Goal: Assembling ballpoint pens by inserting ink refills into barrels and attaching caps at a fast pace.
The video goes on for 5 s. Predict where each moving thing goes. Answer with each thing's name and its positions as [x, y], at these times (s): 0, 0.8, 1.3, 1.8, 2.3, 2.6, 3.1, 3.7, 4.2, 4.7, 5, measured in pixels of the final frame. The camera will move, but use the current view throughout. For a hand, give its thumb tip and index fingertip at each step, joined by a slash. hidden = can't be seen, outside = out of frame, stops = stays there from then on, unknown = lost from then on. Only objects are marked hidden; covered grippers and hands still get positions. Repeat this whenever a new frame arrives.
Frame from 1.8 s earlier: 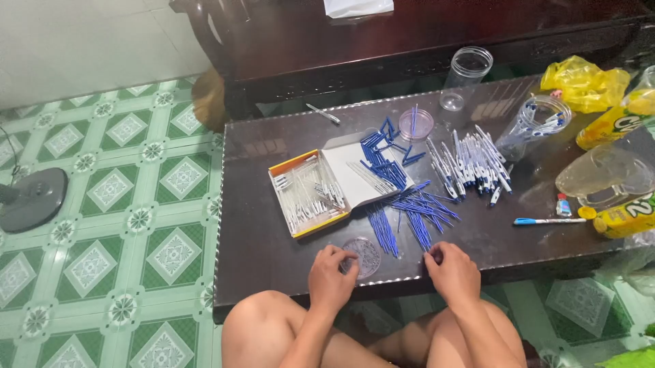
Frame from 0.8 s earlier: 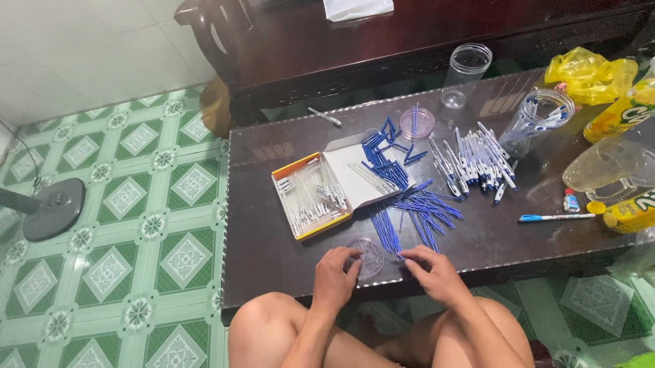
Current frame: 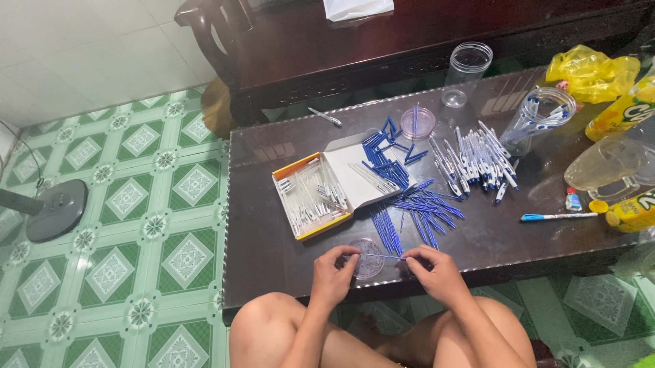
blue ink refill: [383, 256] [382, 267] [386, 255] [385, 252] [385, 259] [385, 264] [364, 254] [350, 247] [363, 251] hidden hidden
clear pen barrel with white clip: hidden hidden hidden [323, 219] [347, 253] [354, 258] [337, 251] [321, 251] [331, 249] [339, 252] [338, 252]
dark blue pen cap: hidden hidden hidden hidden hidden hidden hidden hidden [409, 240] [386, 260] [384, 261]
left hand: [356, 255]/[361, 254] [377, 268]/[375, 264] [305, 203]/[291, 193] [325, 219]/[325, 218] [360, 255]/[357, 253] [372, 261]/[365, 258] [352, 250]/[342, 248] [336, 247]/[327, 247] [348, 249]/[338, 248] [354, 253]/[345, 251] [353, 252]/[345, 251]
right hand: [406, 259]/[400, 260] [387, 272]/[382, 268] [396, 261]/[391, 256] [397, 259]/[391, 254] [393, 264]/[387, 259] [389, 268]/[385, 264] [413, 235]/[410, 232] [390, 170]/[384, 164] [404, 238]/[407, 238] [396, 266]/[397, 265] [394, 267]/[394, 266]

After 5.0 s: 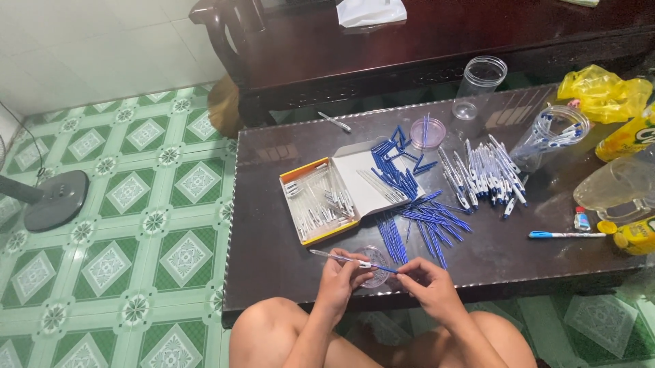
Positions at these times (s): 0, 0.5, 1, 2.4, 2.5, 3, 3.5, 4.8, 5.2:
clear pen barrel with white clip: [342, 259] [343, 257] [353, 260] [382, 258] [424, 239] hidden hidden hidden hidden
left hand: [357, 260]/[349, 258] [359, 261]/[350, 258] [369, 264]/[364, 264] [376, 266]/[374, 256] [367, 258]/[366, 249] [365, 258]/[362, 258] [365, 274]/[361, 270] [367, 272]/[362, 271] [367, 274]/[365, 266]
right hand: [398, 277]/[398, 276] [397, 277]/[397, 276] [391, 278]/[389, 277] [392, 270]/[390, 264] [429, 240]/[425, 243] [475, 218]/[476, 217] [446, 264]/[444, 258] [437, 264]/[442, 269] [435, 256]/[430, 246]

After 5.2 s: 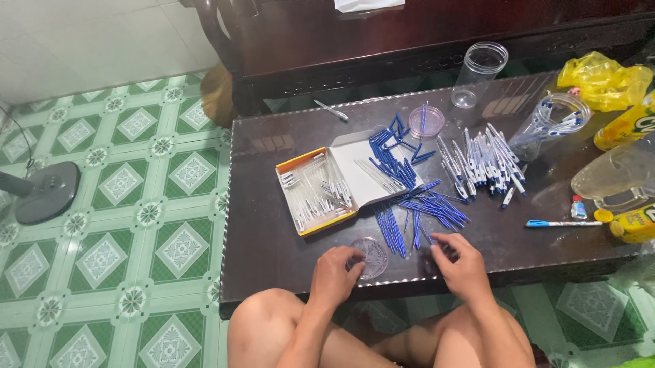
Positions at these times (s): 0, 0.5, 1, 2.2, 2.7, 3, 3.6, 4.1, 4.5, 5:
blue ink refill: [427, 237] [388, 256] [398, 259] [375, 254] [375, 259] [376, 263] [384, 252] [380, 257] [384, 257] [385, 254]
left hand: [365, 266]/[363, 258] [362, 262]/[361, 260] [365, 258]/[364, 257] [353, 253]/[359, 250] [354, 255]/[361, 253] [369, 263]/[370, 256] [321, 204]/[307, 201] [358, 242]/[358, 242] [364, 247]/[362, 245] [370, 246]/[363, 247]
right hand: [434, 247]/[428, 237] [405, 265]/[403, 267] [404, 262]/[400, 264] [389, 261]/[388, 263] [389, 263]/[386, 264] [385, 268]/[379, 264] [395, 259]/[390, 256] [388, 262]/[383, 258] [389, 263]/[384, 257] [393, 252]/[387, 247]

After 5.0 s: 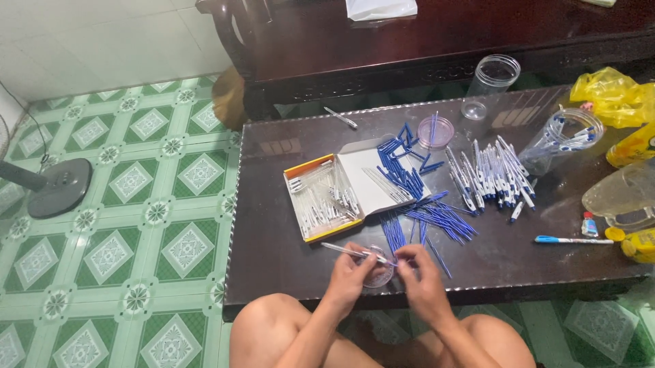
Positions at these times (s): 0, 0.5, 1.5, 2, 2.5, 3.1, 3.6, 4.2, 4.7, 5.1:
blue ink refill: [390, 264] [367, 245] [379, 256] hidden hidden hidden hidden hidden hidden hidden
clear pen barrel with white clip: [353, 252] [326, 244] [341, 247] [352, 253] [369, 256] hidden hidden hidden hidden hidden
blue ink refill: [439, 259] [439, 259] [439, 259] [439, 259] [439, 259] [439, 259] [435, 255] [428, 262] [426, 261] [404, 264]
left hand: [375, 255]/[369, 256] [345, 241]/[336, 242] [361, 248]/[354, 250] [372, 255]/[367, 257] [387, 267]/[384, 267] [362, 250]/[366, 254] [367, 265]/[369, 256] [376, 263]/[373, 258] [373, 265]/[368, 266] [370, 261]/[372, 254]
right hand: [399, 262]/[392, 257] [406, 188]/[405, 189] [410, 266]/[403, 267] [398, 272]/[393, 261] [389, 274]/[386, 274] [529, 204]/[534, 199] [445, 270]/[445, 276] [431, 269]/[426, 252] [430, 269]/[423, 255] [420, 274]/[412, 271]

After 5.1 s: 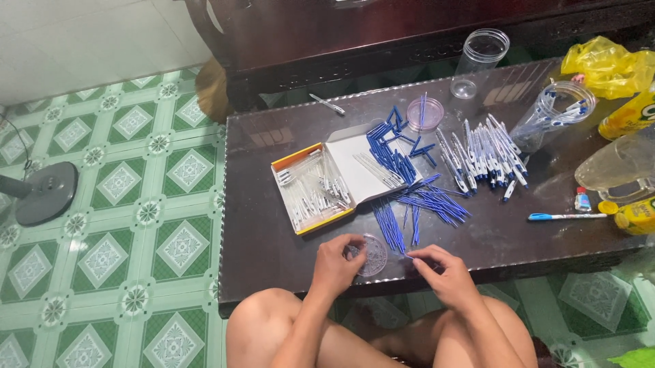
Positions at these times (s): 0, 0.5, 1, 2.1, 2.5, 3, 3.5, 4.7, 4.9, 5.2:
blue ink refill: [396, 254] [391, 254] [388, 263] [395, 258] [394, 262] [368, 237] [352, 230] [381, 250] stops
clear pen barrel with white clip: hidden hidden hidden [345, 245] [359, 252] [329, 244] [321, 242] [337, 242] stops
left hand: [363, 250]/[365, 243] [370, 254]/[375, 252] [382, 264]/[381, 257] [366, 251]/[368, 243] [381, 259]/[380, 252] [350, 240]/[347, 238] [342, 236]/[340, 234] [358, 244]/[357, 242] [362, 247]/[359, 245] [362, 248]/[361, 246]
right hand: [414, 260]/[406, 258] [412, 259]/[403, 259] [395, 267]/[388, 262] [401, 260]/[395, 256] [397, 265]/[393, 263] [406, 181]/[405, 180] [413, 168]/[415, 170] [408, 250]/[402, 246] [407, 252]/[401, 248] [403, 254]/[397, 251]

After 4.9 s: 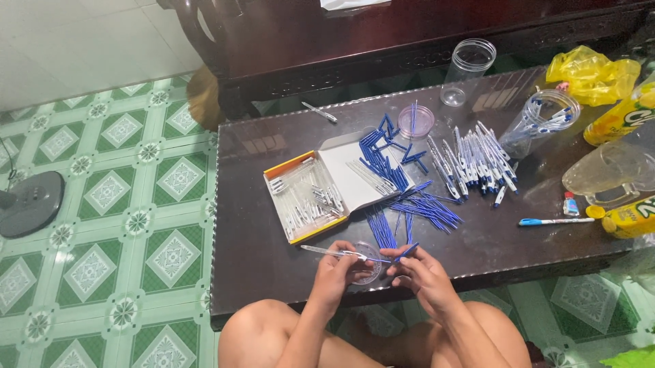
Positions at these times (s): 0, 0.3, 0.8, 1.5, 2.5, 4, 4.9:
clear pen barrel with white clip: [334, 252] [335, 252] [344, 256] [343, 255] [371, 252] hidden hidden
dark blue pen cap: [406, 252] [405, 253] [404, 255] [388, 252] [392, 253] hidden hidden
blue ink refill: hidden hidden hidden hidden hidden [419, 242] [385, 262]
left hand: [356, 255]/[353, 252] [357, 255]/[355, 253] [368, 257]/[363, 254] [365, 255]/[363, 250] [375, 263]/[370, 245] [361, 260]/[361, 260] [356, 257]/[358, 256]
right hand: [401, 259]/[395, 255] [397, 261]/[391, 258] [393, 262]/[391, 255] [402, 253]/[399, 252] [393, 256]/[392, 253] [427, 248]/[426, 252] [406, 268]/[396, 266]

